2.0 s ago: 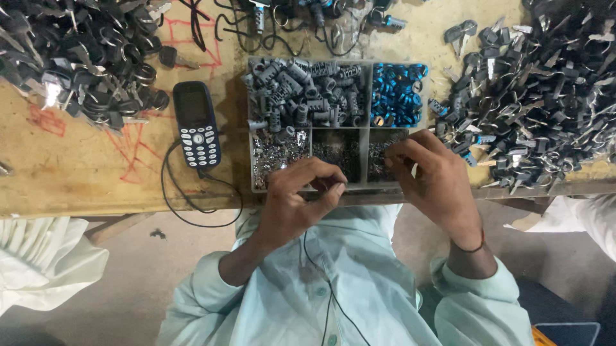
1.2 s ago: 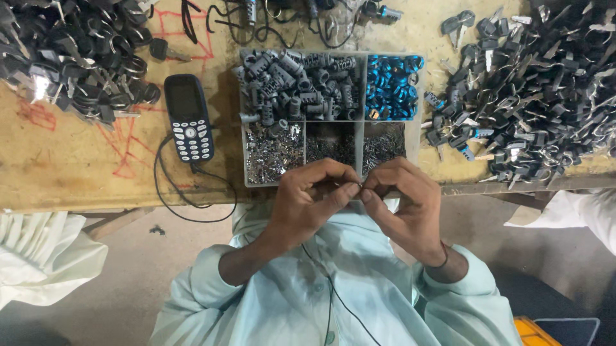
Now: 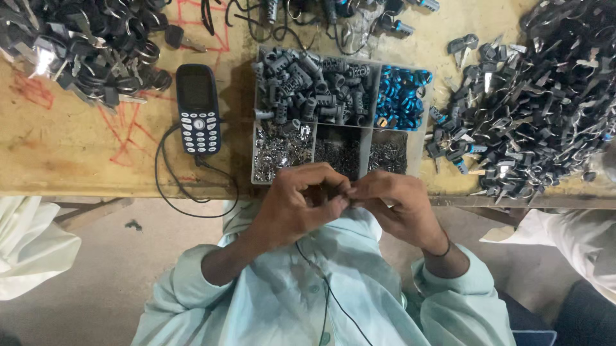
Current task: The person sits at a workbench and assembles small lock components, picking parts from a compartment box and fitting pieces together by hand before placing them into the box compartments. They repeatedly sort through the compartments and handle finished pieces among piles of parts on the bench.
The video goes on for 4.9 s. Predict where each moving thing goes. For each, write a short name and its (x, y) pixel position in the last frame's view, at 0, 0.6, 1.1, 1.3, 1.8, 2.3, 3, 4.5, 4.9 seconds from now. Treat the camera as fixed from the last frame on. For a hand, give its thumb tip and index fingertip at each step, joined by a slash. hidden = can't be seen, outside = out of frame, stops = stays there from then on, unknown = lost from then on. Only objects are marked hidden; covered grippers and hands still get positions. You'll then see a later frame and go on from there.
gray lock cylinder: hidden (358, 171) (353, 189) (354, 181) (356, 196) (349, 191) (358, 183) (348, 192) (366, 200)
blue lock cap: hidden hidden hidden hidden hidden hidden (368, 183) (361, 193) (377, 201)
black-headed keys on a ring: hidden hidden hidden hidden hidden hidden (450, 130) (456, 139) (421, 216)
left hand: (342, 203)/(344, 194) (334, 187)/(339, 186) (343, 195)/(337, 192) (350, 185)/(347, 178) (348, 196)/(346, 190) (350, 198)/(355, 182) (346, 190)/(364, 180) (358, 197)/(375, 182) (362, 208)/(387, 189)
right hand: (355, 201)/(356, 192) (354, 180)/(358, 154) (370, 195)/(357, 180) (367, 194)/(364, 174) (365, 203)/(371, 189) (384, 179)/(385, 161) (385, 182)/(384, 173) (456, 146)/(459, 136) (409, 207)/(426, 191)

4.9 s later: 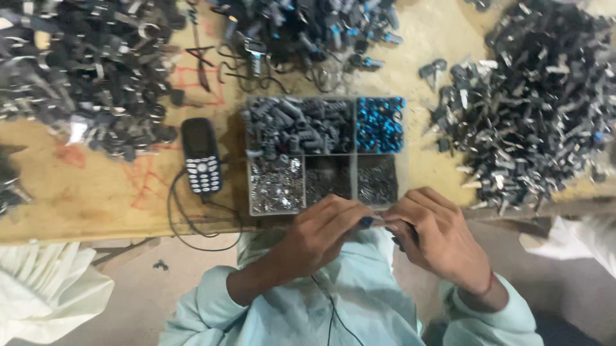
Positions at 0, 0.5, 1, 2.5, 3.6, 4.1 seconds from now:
gray lock cylinder: (357, 221) (366, 220) (429, 151) stops
blue lock cap: (367, 221) (401, 187) (437, 152) stops
black-headed keys on a ring: (397, 231) (386, 227) (442, 153) stops
left hand: (347, 228)/(363, 209) (368, 247)/(368, 214) (185, 199)/(194, 175) (227, 202)/(236, 188) (306, 207)/(304, 189) (321, 193)/(324, 185)
right hand: (390, 224)/(400, 208) (391, 236)/(373, 190) (453, 140)/(458, 129) (390, 191)/(382, 182) (333, 199)/(332, 189) (345, 194)/(345, 194)

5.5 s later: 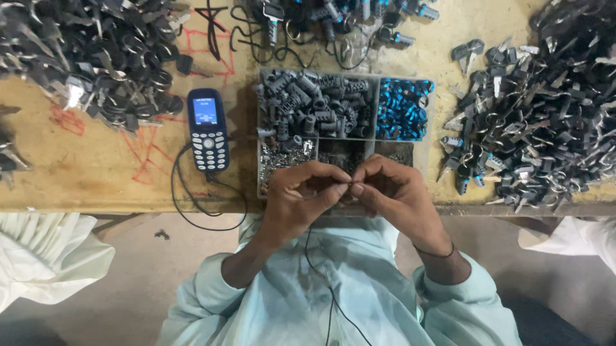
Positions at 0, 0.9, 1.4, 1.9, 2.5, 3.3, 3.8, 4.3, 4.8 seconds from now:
left hand: (340, 187)/(345, 178) (340, 183)/(344, 178) (342, 195)/(345, 193) (345, 183)/(347, 177) (350, 191)/(356, 188) (343, 197)/(346, 191) (339, 195)/(344, 193) (347, 204)/(342, 202) (347, 199)/(340, 194)
right hand: (357, 188)/(356, 183) (360, 179)/(357, 168) (360, 186)/(360, 174) (394, 182)/(397, 169) (365, 203)/(371, 193) (366, 186)/(367, 157) (373, 187)/(365, 166) (365, 197)/(357, 185) (374, 204)/(359, 189)

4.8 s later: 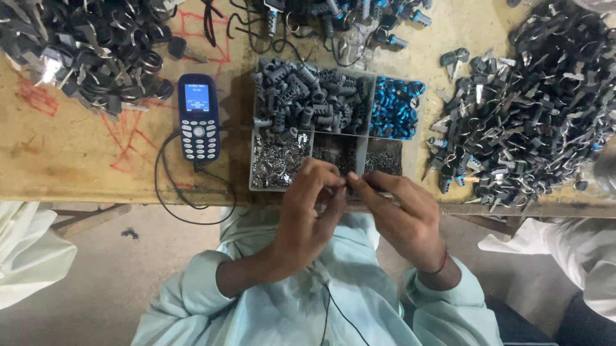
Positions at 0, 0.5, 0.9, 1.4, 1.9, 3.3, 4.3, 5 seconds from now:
gray lock cylinder: (347, 185) (349, 201) (350, 201) (351, 200) (353, 195) (349, 208) (433, 134) (433, 134)
blue lock cap: hidden hidden hidden (420, 102) (365, 197) (359, 210) (432, 144) (432, 144)
black-headed keys on a ring: hidden hidden hidden hidden hidden (393, 215) hidden (430, 154)
left hand: (346, 191)/(339, 186) (348, 208)/(353, 198) (351, 204)/(354, 195) (355, 204)/(356, 195) (351, 209)/(359, 197) (357, 211)/(378, 194) (295, 180)/(290, 170) (289, 176)/(288, 168)
right hand: (370, 198)/(358, 181) (419, 108)/(424, 108) (418, 106)/(422, 102) (420, 100)/(426, 101) (377, 200)/(371, 186) (398, 209)/(411, 202) (419, 161)/(418, 155) (346, 174)/(348, 162)

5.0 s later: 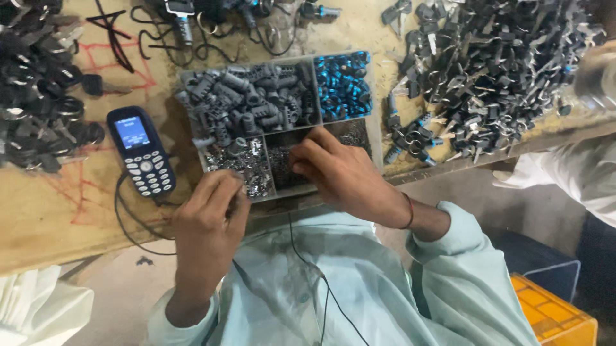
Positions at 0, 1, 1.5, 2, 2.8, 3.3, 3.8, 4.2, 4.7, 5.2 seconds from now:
gray lock cylinder: hidden hidden hidden hidden hidden hidden hidden (299, 143) (301, 189) (298, 200)
left hand: (243, 191)/(239, 185) (296, 187)/(298, 178) (299, 194)/(299, 182) (294, 192)/(294, 186) (314, 201)/(317, 195) (307, 212)/(308, 204) (294, 220)/(299, 211) (285, 202)/(288, 196) (292, 197)/(288, 198) (297, 209)/(292, 207)
right hand: (304, 172)/(302, 160) (315, 178)/(310, 185) (315, 184)/(315, 180) (341, 168)/(338, 155) (328, 210)/(332, 198) (323, 209)/(318, 201) (311, 208)/(308, 190) (301, 154)/(296, 136) (315, 190)/(300, 179) (327, 204)/(302, 196)

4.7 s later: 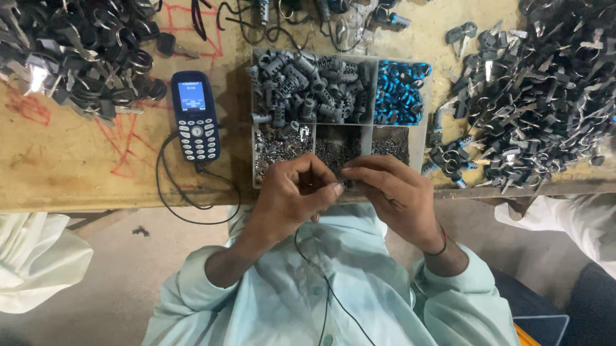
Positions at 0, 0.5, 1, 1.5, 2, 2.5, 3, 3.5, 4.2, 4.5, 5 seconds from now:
gray lock cylinder: (347, 182) (345, 191) (344, 180) (359, 194) (363, 184) (367, 189) (357, 194) (370, 192) (365, 190) (384, 203) (377, 211)
blue lock cap: hidden hidden hidden (427, 97) (408, 152) (377, 189) (365, 197) (379, 195) (373, 194) (393, 205) (389, 213)
black-headed keys on a ring: hidden hidden hidden hidden hidden hidden hidden (444, 158) (602, 174) (439, 211) (407, 216)
left hand: (338, 188)/(332, 188) (342, 200)/(335, 198) (343, 187)/(346, 173) (356, 194)/(362, 185) (357, 190)/(368, 179) (358, 205)/(369, 193) (359, 201)/(365, 187) (372, 198)/(382, 183) (374, 201)/(381, 184) (379, 210)/(396, 190) (383, 228)/(391, 196)
right hand: (359, 187)/(351, 172) (371, 201)/(355, 187) (406, 136)/(406, 128) (436, 102)/(442, 97) (407, 154)/(408, 149) (388, 195)/(379, 182) (367, 204)/(367, 176) (445, 167)/(441, 150) outside/(598, 168) (416, 210)/(434, 193) (412, 221)/(414, 180)

